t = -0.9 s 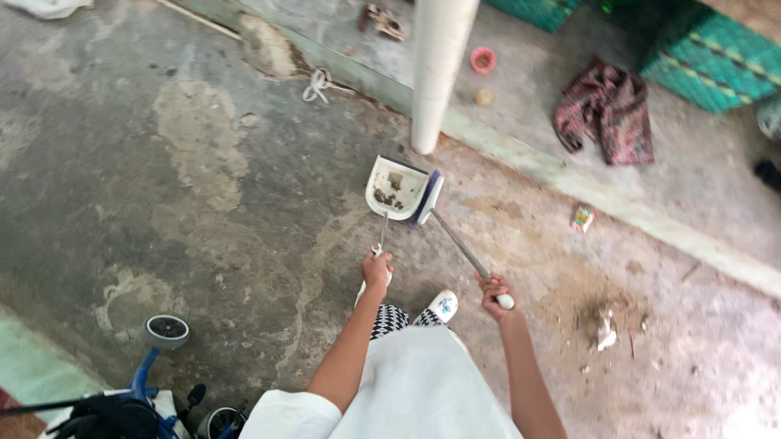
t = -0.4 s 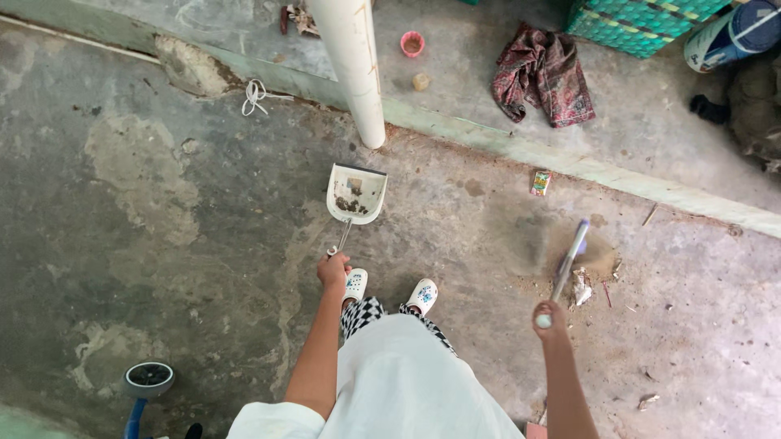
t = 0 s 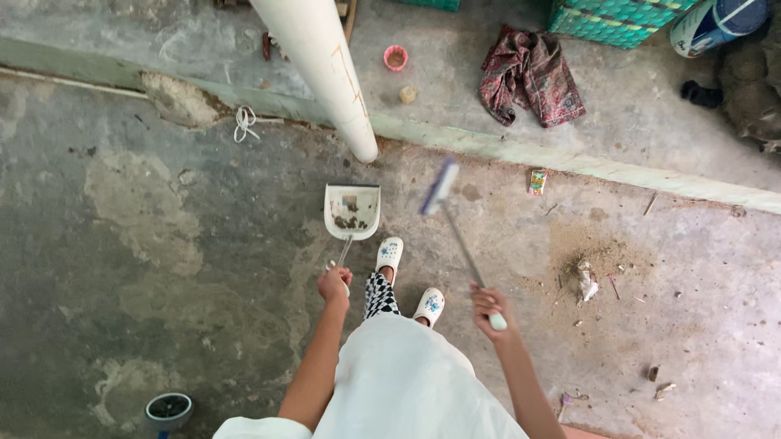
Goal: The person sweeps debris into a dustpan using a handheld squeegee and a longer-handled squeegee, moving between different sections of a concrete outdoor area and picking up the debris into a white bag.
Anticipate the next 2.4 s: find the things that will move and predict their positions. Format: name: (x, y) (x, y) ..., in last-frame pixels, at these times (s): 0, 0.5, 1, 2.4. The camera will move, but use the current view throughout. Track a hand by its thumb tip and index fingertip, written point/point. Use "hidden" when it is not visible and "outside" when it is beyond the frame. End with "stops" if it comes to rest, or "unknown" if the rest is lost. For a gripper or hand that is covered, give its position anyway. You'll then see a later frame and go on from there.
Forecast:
white long-handled dustpan: (351, 213) (339, 229) (351, 203) (379, 193)
white and purple long-handled broom: (458, 234) (422, 221) (407, 205) (450, 226)
left hand: (342, 264)/(342, 266) (330, 263)/(332, 265) (331, 245)/(333, 246) (339, 227)/(337, 226)
right hand: (483, 287)/(474, 283) (428, 255)/(420, 250) (404, 242)/(399, 238) (432, 277)/(431, 276)

